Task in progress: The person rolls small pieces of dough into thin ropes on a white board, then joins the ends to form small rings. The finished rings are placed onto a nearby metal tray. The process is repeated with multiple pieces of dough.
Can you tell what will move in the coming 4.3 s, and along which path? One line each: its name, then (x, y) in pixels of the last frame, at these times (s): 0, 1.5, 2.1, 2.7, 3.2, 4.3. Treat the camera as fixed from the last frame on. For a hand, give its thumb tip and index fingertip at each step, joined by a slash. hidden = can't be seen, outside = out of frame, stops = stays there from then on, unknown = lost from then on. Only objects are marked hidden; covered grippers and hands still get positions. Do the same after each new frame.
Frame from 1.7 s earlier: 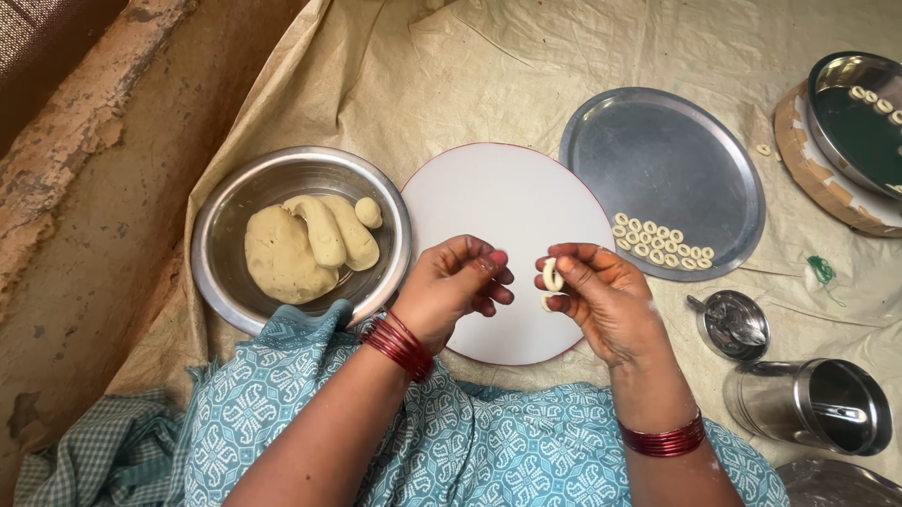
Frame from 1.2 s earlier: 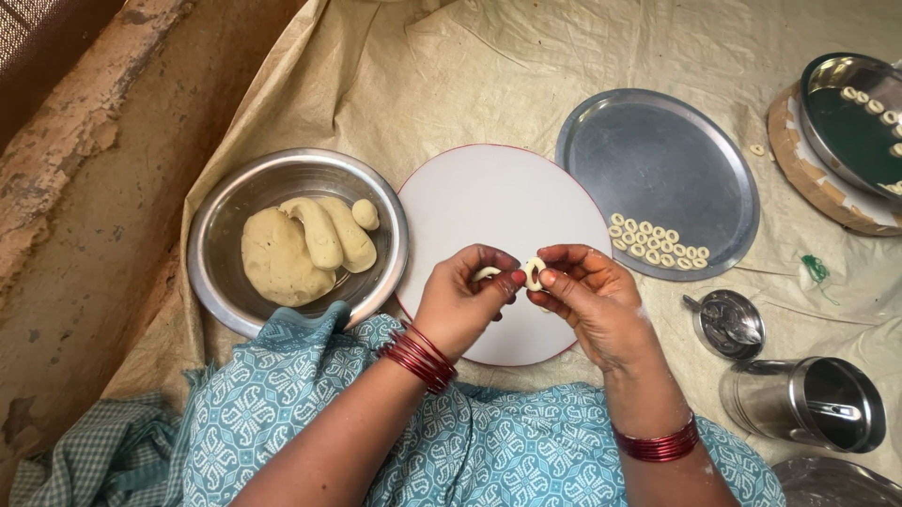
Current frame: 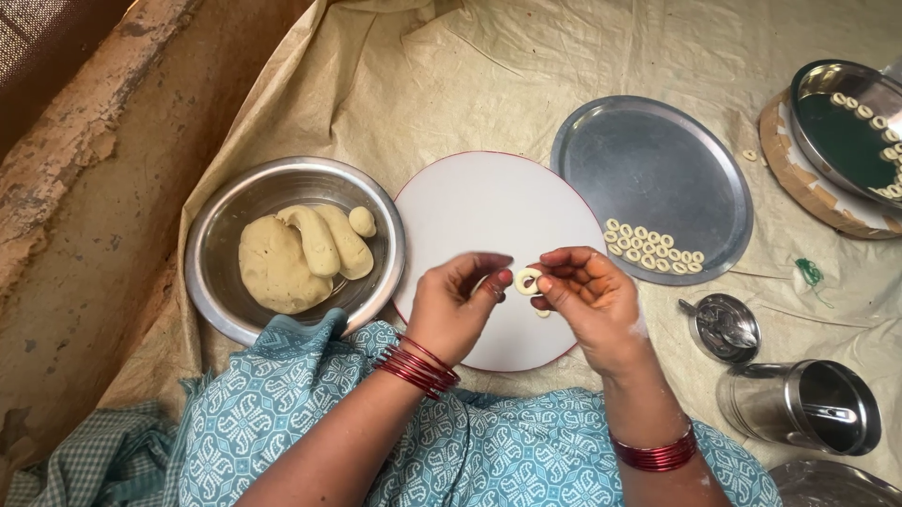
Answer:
small dough ring: (528, 282) (632, 256) (581, 276) (581, 276) (581, 276) hidden
small piece of dough: hidden (456, 259) (445, 249) (255, 205) (281, 202) (493, 276)
left hand: (509, 278)/(512, 267) (459, 272)/(475, 239) (457, 250)/(470, 230) (214, 178)/(228, 159) (256, 171)/(271, 165) (481, 273)/(485, 268)
right hand: (543, 281)/(545, 258) (628, 260)/(640, 238) (598, 268)/(601, 256) (612, 286)/(590, 262) (590, 274)/(584, 258) (505, 278)/(495, 264)

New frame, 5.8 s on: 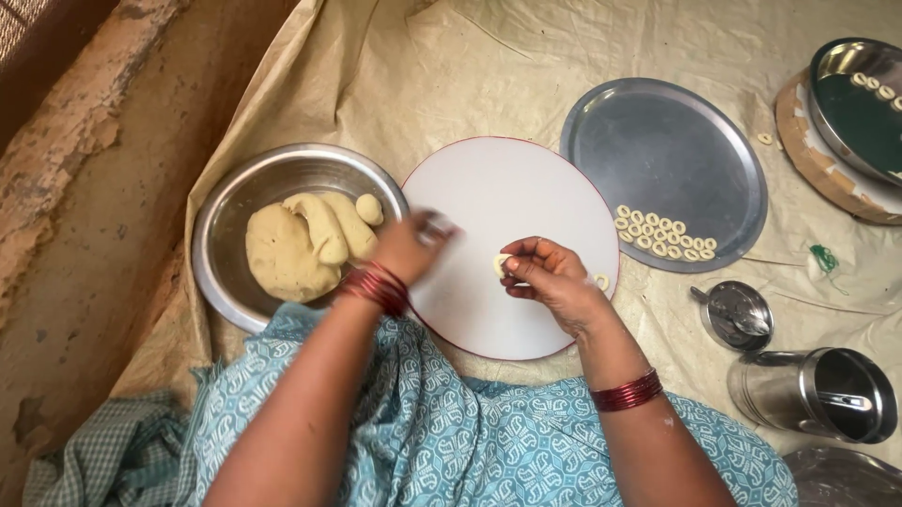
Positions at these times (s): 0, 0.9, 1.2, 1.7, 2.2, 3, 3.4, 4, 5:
small piece of dough: (502, 263) (487, 276) (537, 319) (545, 321) (555, 316) (571, 309) (539, 301) (532, 302) (523, 243)
left hand: (458, 234)/(437, 216) (457, 224)/(530, 229) (480, 248)/(578, 254) (483, 275)/(536, 247) (476, 245)/(555, 218) (509, 300)/(560, 260) (487, 278)/(530, 242) (482, 258)/(530, 235) (508, 247)/(534, 225)
right hand: (509, 261)/(504, 254) (504, 291)/(498, 274) (556, 261)/(549, 216) (561, 277)/(585, 191) (519, 337)/(518, 267) (578, 261)/(631, 206) (585, 265)/(579, 209) (591, 264)/(578, 211) (544, 266)/(548, 257)

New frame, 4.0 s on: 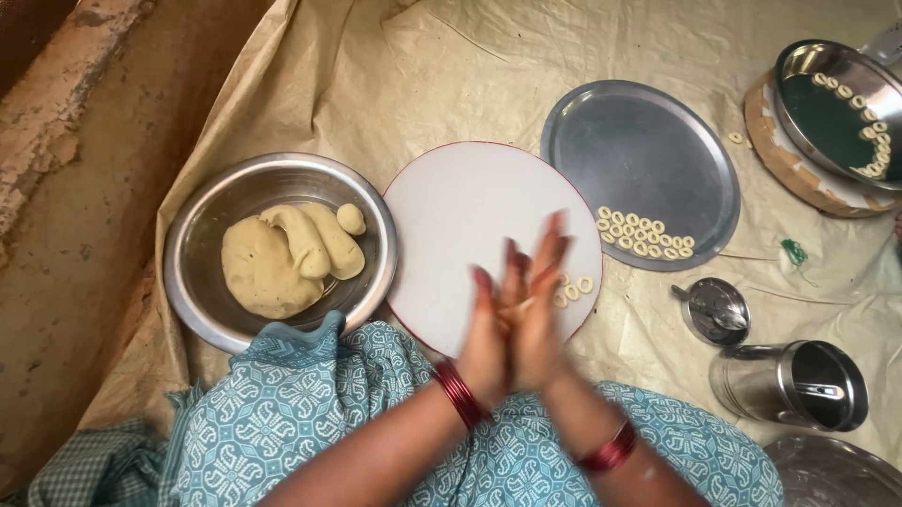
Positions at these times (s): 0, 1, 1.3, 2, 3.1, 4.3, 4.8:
small piece of dough: (519, 308) (507, 250) (508, 251) (511, 260) (506, 271) (507, 276) (515, 280)
left hand: (467, 266)/(514, 240) (493, 255)/(518, 231) (487, 245)/(509, 231) (480, 239)/(489, 222) (498, 280)/(508, 252) (493, 286)/(497, 272) (450, 254)/(471, 263)
right hand: (576, 270)/(560, 215) (530, 273)/(533, 263) (544, 274)/(539, 249) (539, 270)/(530, 247) (523, 286)/(520, 263) (513, 290)/(512, 268) (527, 277)/(518, 257)

